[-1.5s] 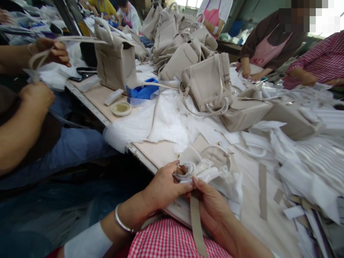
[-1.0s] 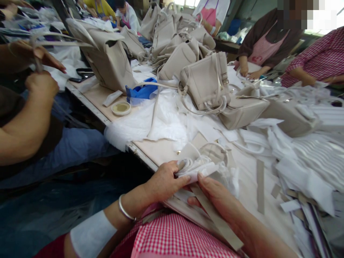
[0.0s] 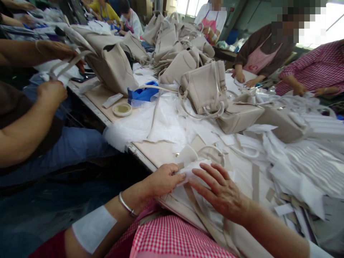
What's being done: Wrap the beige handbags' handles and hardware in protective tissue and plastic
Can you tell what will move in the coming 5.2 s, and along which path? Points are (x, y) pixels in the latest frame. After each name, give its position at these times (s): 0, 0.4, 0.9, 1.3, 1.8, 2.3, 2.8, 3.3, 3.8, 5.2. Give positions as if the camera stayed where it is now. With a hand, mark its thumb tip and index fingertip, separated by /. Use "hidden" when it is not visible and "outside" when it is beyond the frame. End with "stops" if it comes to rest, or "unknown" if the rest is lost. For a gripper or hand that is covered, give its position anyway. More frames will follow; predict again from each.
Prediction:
paper wrapping strip: (197, 206) (185, 174) (194, 165) (189, 166) (185, 170) (184, 174) (185, 175) (182, 174) stops
left hand: (187, 175)/(183, 182) (188, 177)/(183, 182) (186, 183)/(190, 183) (190, 185)/(192, 180) (191, 185)/(189, 185) (190, 186)/(184, 186) (190, 187)/(188, 182) (189, 183)/(184, 184) (189, 185)/(186, 184) (188, 186)/(186, 185)
right hand: (204, 187)/(189, 182) (195, 192)/(189, 191) (187, 172)/(187, 179) (183, 173)/(183, 179) (187, 171)/(192, 178) (255, 171)/(257, 168) (186, 173)/(190, 179) (186, 173)/(187, 176) (186, 170)/(186, 175) (186, 186)/(187, 189)

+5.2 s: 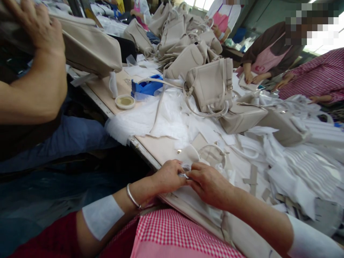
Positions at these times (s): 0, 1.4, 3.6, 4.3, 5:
beige handbag: (212, 204) (211, 208) (213, 196) (206, 191) (205, 194)
left hand: (191, 182)/(189, 181) (188, 180)/(186, 180) (193, 179)/(193, 177) stops
right hand: (189, 182)/(190, 185) (191, 185)/(189, 178) (260, 209)/(253, 210) (193, 176)/(193, 187) (191, 180)/(194, 188)

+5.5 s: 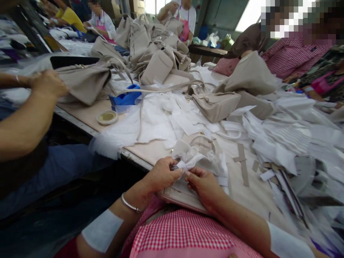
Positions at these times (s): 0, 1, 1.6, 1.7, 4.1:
beige handbag: (196, 178) (205, 181) (205, 181) (205, 181) (230, 188)
left hand: (183, 170)/(181, 169) (187, 163)/(181, 157) (175, 156)/(173, 157) (170, 158)/(167, 158) unknown
right hand: (184, 172)/(186, 177) (220, 174)/(223, 159) (239, 173)/(235, 165) (244, 180)/(242, 165) (287, 196)/(261, 188)

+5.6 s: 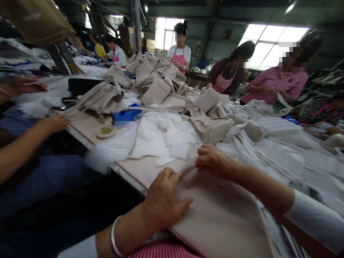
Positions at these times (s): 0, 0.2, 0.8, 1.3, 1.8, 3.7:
beige handbag: (218, 211) (221, 216) (221, 218) (218, 214) (211, 219) (210, 217)
left hand: (190, 202)/(184, 180) (194, 214)/(187, 185) (192, 200)/(193, 207) (187, 195)/(189, 202) (193, 183)/(190, 182) (227, 207)/(208, 181)
right hand: (198, 169)/(198, 170) (199, 168)/(199, 170) (203, 167)/(196, 155) (191, 162)/(194, 164) (185, 163)/(188, 164) (231, 188)/(227, 192)

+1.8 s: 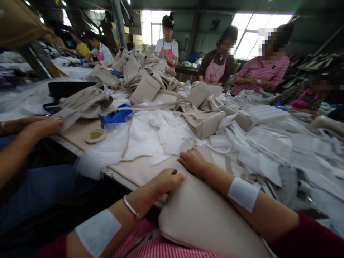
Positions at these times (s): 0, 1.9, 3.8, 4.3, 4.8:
beige handbag: (207, 211) (237, 212) (228, 203) stops
white tissue sheet: hidden hidden (343, 191) (209, 168) (199, 161)
left hand: (186, 179)/(184, 178) (221, 197)/(202, 175) unknown
right hand: (178, 160)/(182, 160) (225, 179)/(221, 183) outside (209, 183)/(205, 181) (221, 153)/(217, 152)

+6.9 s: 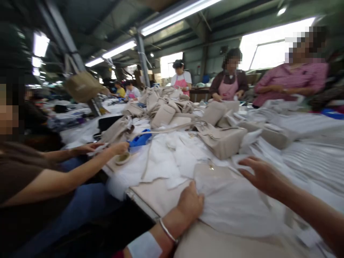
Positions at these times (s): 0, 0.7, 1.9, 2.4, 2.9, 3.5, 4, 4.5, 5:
beige handbag: (231, 229) (231, 229) (231, 229) (231, 229) (231, 229) (240, 236) (228, 240) (240, 237) (256, 246)
white tissue sheet: (236, 206) (215, 209) (236, 215) stops
left hand: (203, 196)/(198, 184) (197, 209)/(192, 198) (249, 237)/(238, 194) (241, 236)/(231, 197) (240, 238)/(233, 200) (240, 237)/(232, 199) (227, 227)/(233, 206) (226, 199)/(229, 192) (225, 188)/(219, 193)

